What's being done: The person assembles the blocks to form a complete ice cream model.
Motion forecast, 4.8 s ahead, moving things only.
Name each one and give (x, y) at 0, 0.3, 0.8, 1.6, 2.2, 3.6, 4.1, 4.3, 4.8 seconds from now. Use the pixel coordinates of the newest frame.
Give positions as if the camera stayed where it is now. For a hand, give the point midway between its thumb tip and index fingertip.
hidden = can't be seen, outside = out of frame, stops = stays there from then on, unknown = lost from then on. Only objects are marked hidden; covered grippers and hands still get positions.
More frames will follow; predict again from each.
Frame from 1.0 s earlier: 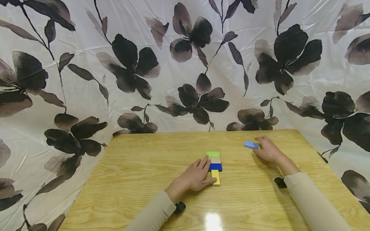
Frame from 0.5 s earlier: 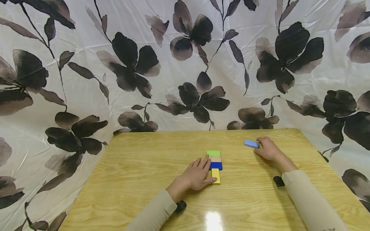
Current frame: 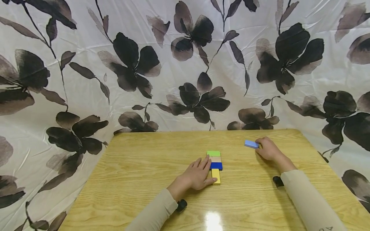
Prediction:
light blue block: (251, 144) (252, 144) (251, 144) (249, 145) (241, 145) (222, 148) (220, 148) (219, 148) (215, 148)
right hand: (249, 145) (249, 145) (248, 146) (245, 147) (238, 146) (219, 148) (216, 149) (215, 149) (212, 148)

